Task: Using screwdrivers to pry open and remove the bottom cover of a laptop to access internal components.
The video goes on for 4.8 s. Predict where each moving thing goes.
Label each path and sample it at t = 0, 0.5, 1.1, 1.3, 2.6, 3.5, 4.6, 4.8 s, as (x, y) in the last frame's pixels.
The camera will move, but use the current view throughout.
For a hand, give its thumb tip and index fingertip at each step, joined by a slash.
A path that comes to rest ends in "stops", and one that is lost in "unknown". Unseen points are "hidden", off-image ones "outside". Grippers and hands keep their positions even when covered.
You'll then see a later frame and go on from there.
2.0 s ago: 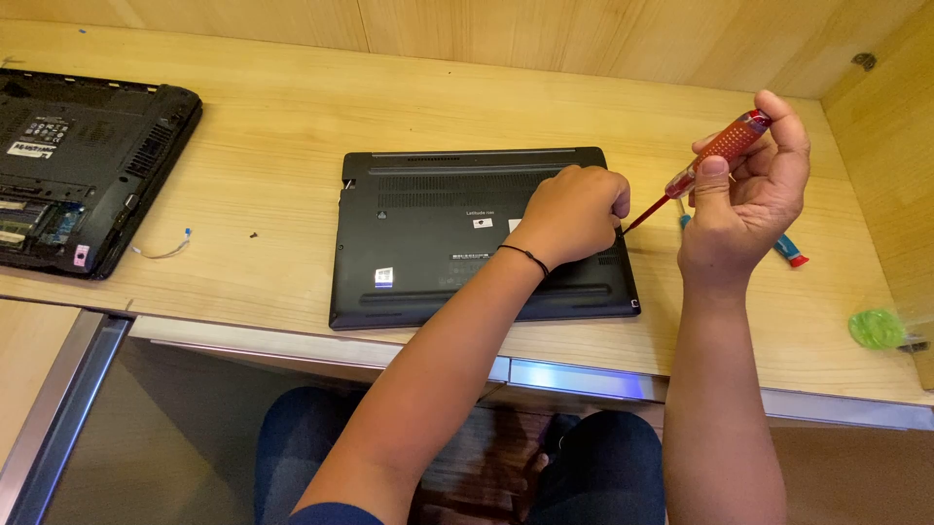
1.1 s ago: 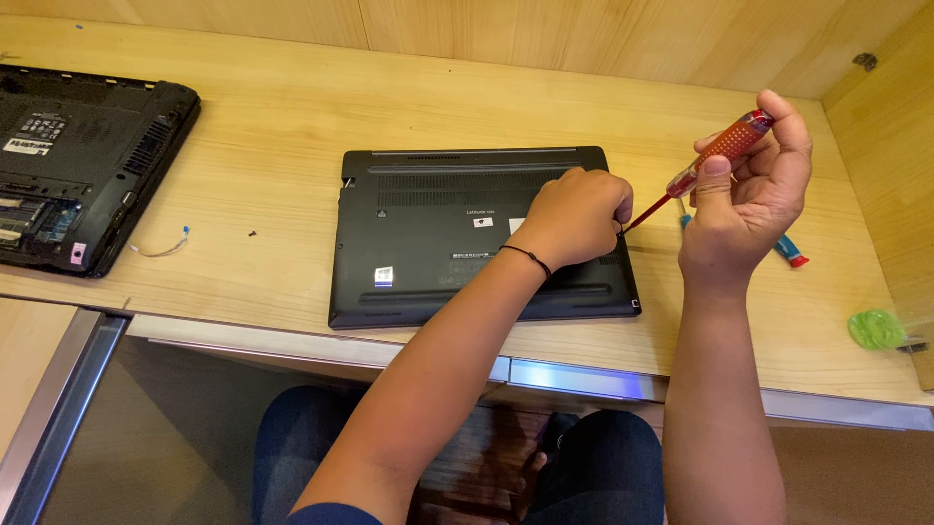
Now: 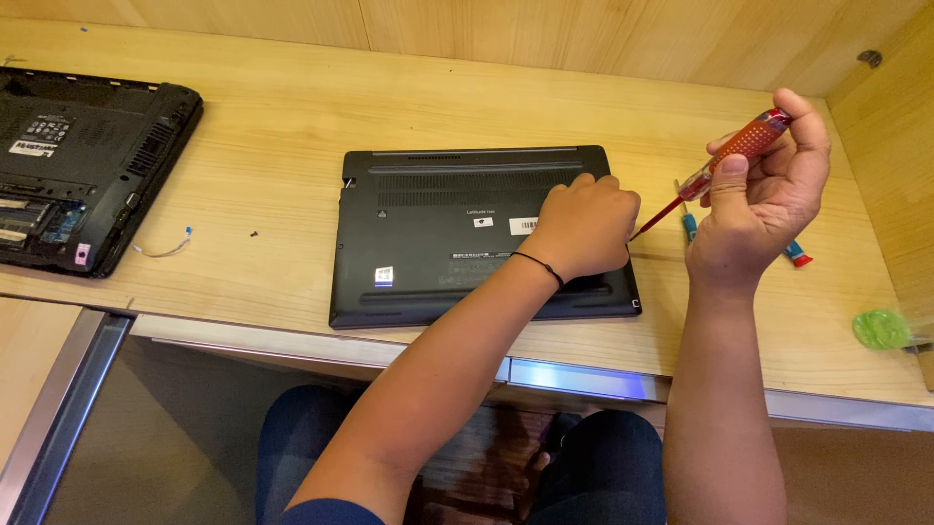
large red-handled screwdriver: (727, 159) (752, 161) (765, 163) (766, 164) (733, 164) (699, 151) (602, 118) (582, 126)
small blue screwdriver with red cap: (794, 252) (794, 252) (794, 252) (794, 252) (794, 252) (794, 252) (763, 217) (759, 216)
left hand: (609, 237)/(622, 235) (608, 234)/(620, 227) (606, 226)/(615, 225) (609, 225)/(614, 224) (588, 228)/(609, 233) (659, 200)/(660, 202) (610, 159)/(616, 106) (597, 165)/(595, 130)
right hand: (732, 152)/(782, 101) (767, 152)/(823, 109) (785, 156)/(842, 117) (788, 159)/(846, 121) (751, 163)/(797, 119) (674, 160)/(739, 93) (777, 217)/(790, 210) (757, 221)/(767, 222)

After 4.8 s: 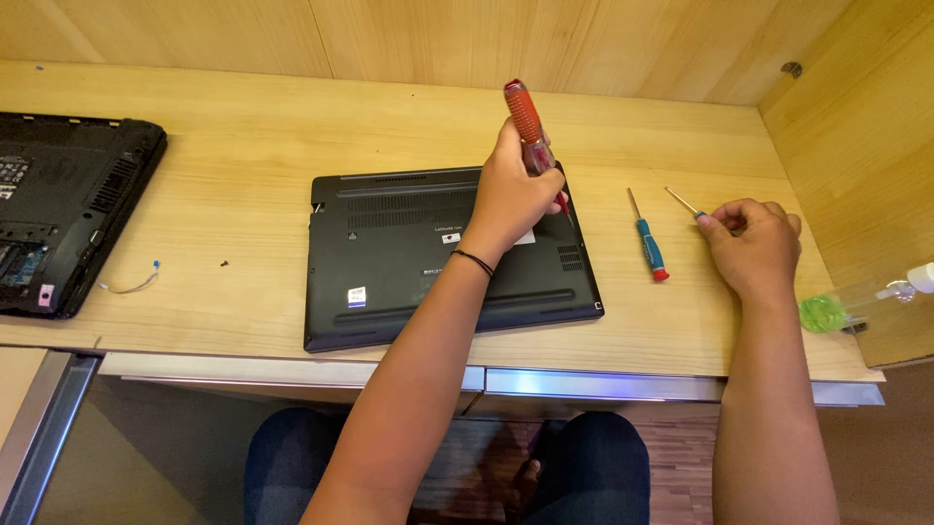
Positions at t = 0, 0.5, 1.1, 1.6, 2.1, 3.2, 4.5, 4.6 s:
large red-handled screwdriver: (534, 143) (537, 156) (548, 160) (549, 158) (553, 160) (562, 157) stops
small blue screwdriver with red cap: (700, 217) (667, 229) (649, 237) (646, 237) (646, 238) (651, 237) (644, 240) (644, 240)
left hand: (550, 178)/(546, 146) (557, 157)/(547, 154) (570, 159)/(556, 158) (572, 157)/(559, 155) (575, 161)/(562, 160) (584, 164)/(573, 156) stops
right hand: (704, 221)/(713, 221) (651, 230)/(655, 225) (636, 234)/(638, 232) (635, 234)/(636, 234) (636, 234)/(636, 234) (654, 236)/(647, 234) (645, 228)/(638, 235) (645, 228)/(639, 235)

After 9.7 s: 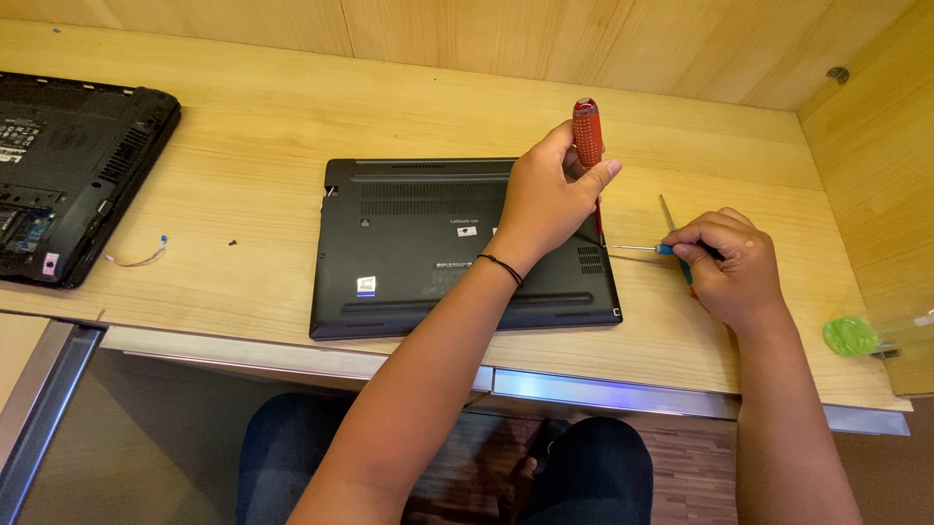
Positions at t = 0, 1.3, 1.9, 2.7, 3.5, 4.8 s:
large red-handled screwdriver: (591, 156) (576, 143) (590, 156) (587, 154) (590, 156) (570, 148)
small blue screwdriver with red cap: (670, 249) (698, 228) (661, 252) (663, 249) (667, 252) (708, 221)
left hand: (614, 165)/(599, 157) (599, 144)/(590, 138) (613, 165)/(600, 157) (611, 164)/(599, 158) (612, 165)/(601, 157) (594, 150)/(583, 149)
right hand: (679, 243)/(670, 247) (712, 226)/(701, 222) (674, 245)/(666, 245) (674, 245)/(665, 245) (678, 246)/(664, 246) (726, 225)/(720, 219)

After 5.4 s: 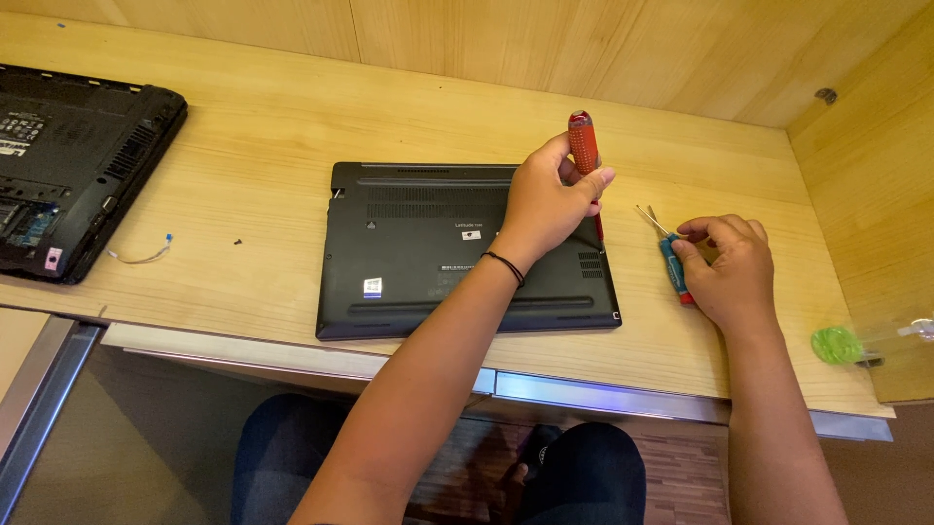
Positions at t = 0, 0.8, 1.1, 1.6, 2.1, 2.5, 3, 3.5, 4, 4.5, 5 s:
large red-handled screwdriver: (588, 165) (579, 157) (577, 155) (579, 155) (579, 156) (585, 161) (607, 164) (601, 164) stops
small blue screwdriver with red cap: (679, 239) (700, 258) (700, 258) (700, 258) (700, 258) (700, 258) (700, 231) (678, 240) (674, 241) (668, 245) (669, 247)
left hand: (610, 174)/(599, 171) (595, 164)/(585, 147) (593, 160)/(582, 140) (596, 162)/(585, 145) (598, 161)/(587, 149) (603, 166)/(592, 151) (631, 180)/(612, 173) (623, 180)/(613, 164) (621, 177)/(612, 157) stops
right hand: (678, 244)/(681, 233) (604, 256)/(605, 253) (603, 251)/(606, 250) (600, 250)/(601, 251) (607, 245)/(605, 251) (621, 239)/(622, 240) (708, 249)/(697, 236) (684, 254)/(670, 241) (681, 248)/(667, 239) (672, 249)/(658, 241) (675, 249)/(659, 244)

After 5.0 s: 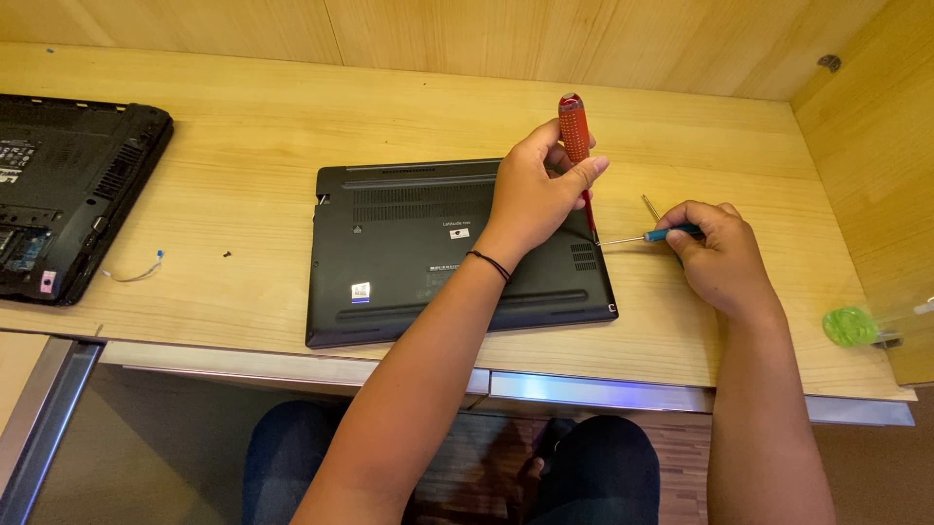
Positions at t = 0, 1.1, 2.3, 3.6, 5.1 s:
large red-handled screwdriver: (579, 152) (533, 122) (265, 274) (271, 270) (265, 231)
small blue screwdriver with red cap: (661, 235) (698, 203) (696, 236) stops
left hand: (602, 162)/(593, 146) (550, 113)/(540, 101) (275, 267)/(276, 256) (294, 268)/(291, 256) (230, 247)/(242, 211)
right hand: (673, 236)/(656, 232) (703, 210)/(701, 200) (591, 239)/(600, 240) (600, 244)/(601, 241) (308, 267)/(292, 178)

